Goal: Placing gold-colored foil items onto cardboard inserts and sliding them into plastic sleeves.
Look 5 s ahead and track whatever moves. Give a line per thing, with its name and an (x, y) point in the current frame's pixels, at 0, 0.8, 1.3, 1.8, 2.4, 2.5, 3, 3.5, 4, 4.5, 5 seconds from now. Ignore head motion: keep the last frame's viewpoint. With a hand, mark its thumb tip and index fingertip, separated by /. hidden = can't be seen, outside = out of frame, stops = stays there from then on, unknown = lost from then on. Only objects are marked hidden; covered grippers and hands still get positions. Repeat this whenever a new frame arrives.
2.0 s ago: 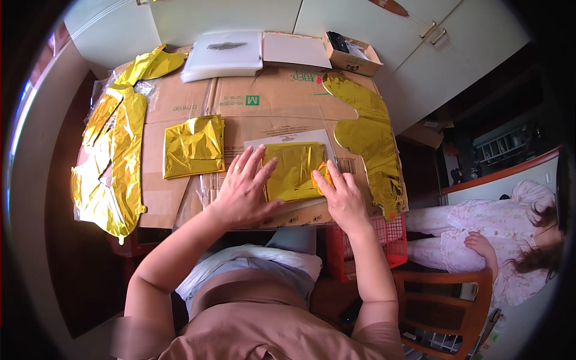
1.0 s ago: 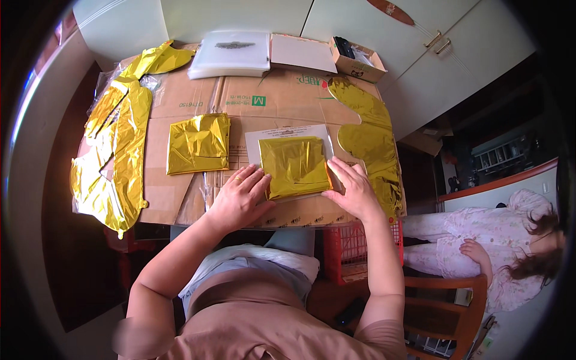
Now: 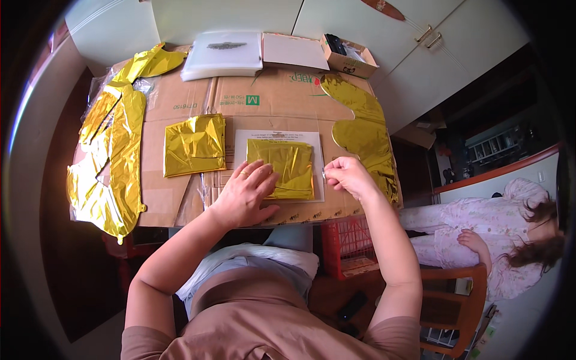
folded gold foil balloon: (280, 168) (283, 194) (284, 183) (293, 176) (295, 174) (292, 172) (296, 177) (297, 185) (299, 181) stops
clear plastic sleeve with white card insert: (279, 166) (283, 191) (284, 180) (294, 174) (295, 172) (293, 171) (296, 176) (297, 183) (299, 179) stops
left hand: (274, 207)/(277, 173) (270, 230)/(272, 213) (269, 220)/(281, 206) (277, 216)/(293, 197) (287, 213)/(294, 199) (286, 213)/(291, 199) (282, 215)/(289, 200) (280, 225)/(292, 215) (288, 215)/(292, 205) (292, 214)/(293, 176) (292, 214)/(285, 173)
right hand: (326, 170)/(326, 171) (331, 208)/(327, 208) (329, 212)/(321, 206) (319, 201)/(309, 197) (309, 196)/(304, 193) (309, 200)/(302, 199) (299, 215)/(289, 217) (302, 225)/(293, 227) (303, 220)/(296, 224) (304, 224)/(298, 229) (309, 223)/(302, 228)

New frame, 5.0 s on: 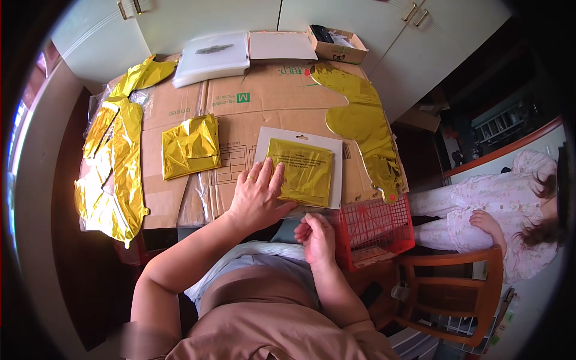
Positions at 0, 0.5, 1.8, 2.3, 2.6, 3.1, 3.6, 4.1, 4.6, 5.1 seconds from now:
folded gold foil balloon: (300, 172) (294, 175) (287, 177) (286, 177) (275, 177) stops
clear plastic sleeve with white card insert: (298, 168) (294, 172) (284, 172) (283, 173) (274, 172) stops
left hand: (290, 206)/(279, 164) (274, 210)/(271, 177) (279, 190)/(266, 148) (276, 207)/(262, 159) (265, 215)/(253, 174) (273, 187)/(258, 148) (255, 188)/(241, 146) (212, 210)/(211, 203) (226, 210)/(225, 200) (241, 209)/(234, 181)
right hand: (309, 213)/(303, 219) (333, 214)/(348, 209) (322, 203)/(323, 197) (320, 213)/(330, 194) (293, 211)/(305, 176) (281, 173)/(297, 142) (333, 179)/(344, 155) (279, 262)/(280, 262) (326, 227)/(325, 224) (312, 202)/(321, 184)

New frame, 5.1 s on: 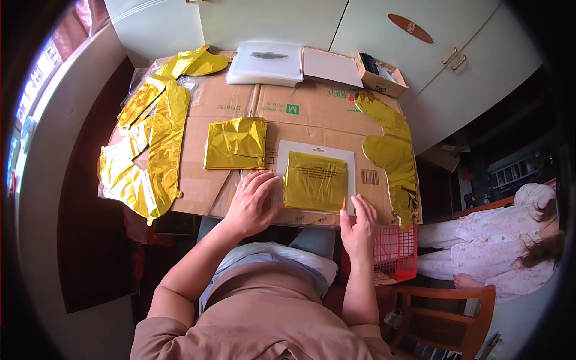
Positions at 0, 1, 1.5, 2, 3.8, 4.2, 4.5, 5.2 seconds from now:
folded gold foil balloon: (316, 182) (316, 182) (319, 180) (318, 176) (330, 176) (331, 177) (330, 177) (325, 171)
clear plastic sleeve with white card insert: (315, 177) (315, 177) (318, 176) (317, 172) (328, 172) (330, 172) (329, 173) (325, 167)
left hand: (279, 207)/(279, 180) (280, 216)/(278, 187) (280, 207)/(280, 194) (284, 205)/(284, 196) (296, 199)/(297, 179) (299, 202)/(297, 181) (298, 223)/(301, 210) (310, 219)/(291, 180)
right hand: (342, 213)/(353, 198) (342, 224)/(350, 211) (331, 218)/(340, 201) (320, 208)/(322, 196) (333, 202)/(338, 201) (333, 203)/(338, 201) (334, 202)/(339, 200) (327, 197)/(343, 181)

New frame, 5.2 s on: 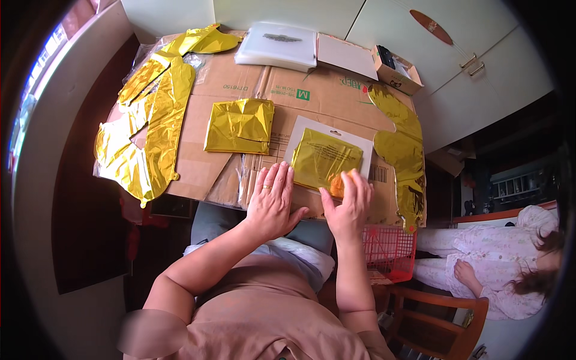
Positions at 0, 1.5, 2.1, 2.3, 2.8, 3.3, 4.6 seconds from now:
folded gold foil balloon: (326, 162) (319, 160) (319, 160) (319, 160) (319, 160) (312, 161) (337, 197)
clear plastic sleeve with white card insert: (326, 157) (317, 156) (317, 156) (317, 156) (317, 156) (310, 157) (335, 173)
left hand: (305, 210)/(289, 168) (304, 204)/(282, 162) (303, 205)/(283, 162) (303, 205)/(287, 164) (303, 208)/(285, 168) (301, 212)/(278, 171) (297, 215)/(307, 188)
right hand: (325, 189)/(343, 174) (327, 193)/(344, 177) (329, 193)/(345, 176) (329, 193)/(344, 176) (328, 195)/(341, 179) (324, 198)/(340, 179) (332, 228)/(330, 220)

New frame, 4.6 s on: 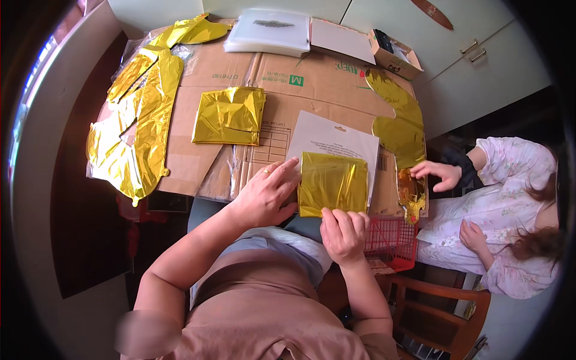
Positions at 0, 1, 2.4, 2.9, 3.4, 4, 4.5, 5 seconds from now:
clear plastic sleeve with white card insert: (330, 160) (320, 153) (317, 150) (318, 151) (320, 151) stops
left hand: (292, 205)/(301, 177) (295, 189)/(306, 197) (295, 179)/(296, 188) (297, 179)/(297, 186) stops
right hand: (329, 217)/(327, 209) (332, 210)/(331, 200) (313, 207)/(306, 192) (312, 207)/(303, 192) (314, 207)/(307, 193) (313, 207)/(307, 194) (307, 210)/(301, 195) (307, 213)/(300, 197)

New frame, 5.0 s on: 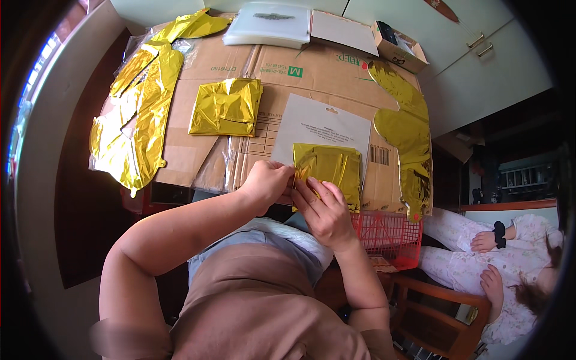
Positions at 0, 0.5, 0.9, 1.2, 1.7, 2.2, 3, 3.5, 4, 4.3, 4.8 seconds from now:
folded gold foil balloon: (327, 177) (326, 177) (325, 174) (324, 170) (324, 170) (325, 154) (326, 146) (327, 132) (326, 124) stops
clear plastic sleeve with white card insert: (321, 142) (322, 142) (321, 140) (321, 137) (321, 136) (324, 130) (324, 125) stops
left hand: (293, 168)/(295, 175) (296, 169)/(295, 173) (295, 166)/(294, 168) (296, 166)/(285, 157) (295, 166)/(287, 159) (281, 152)/(287, 142) (287, 154)/(288, 146) (287, 153)/(287, 147) (285, 155)/(287, 150) (284, 156)/(286, 149) (310, 133)/(316, 104)
right hand: (303, 207)/(296, 190) (303, 207)/(296, 188) (313, 203)/(312, 188) (307, 192)/(306, 179) (305, 193)/(303, 175) (304, 173)/(304, 158) (317, 178)/(316, 171) (316, 168)/(315, 161) (315, 154)/(317, 155) (315, 155)/(317, 154) (349, 161)/(355, 144)

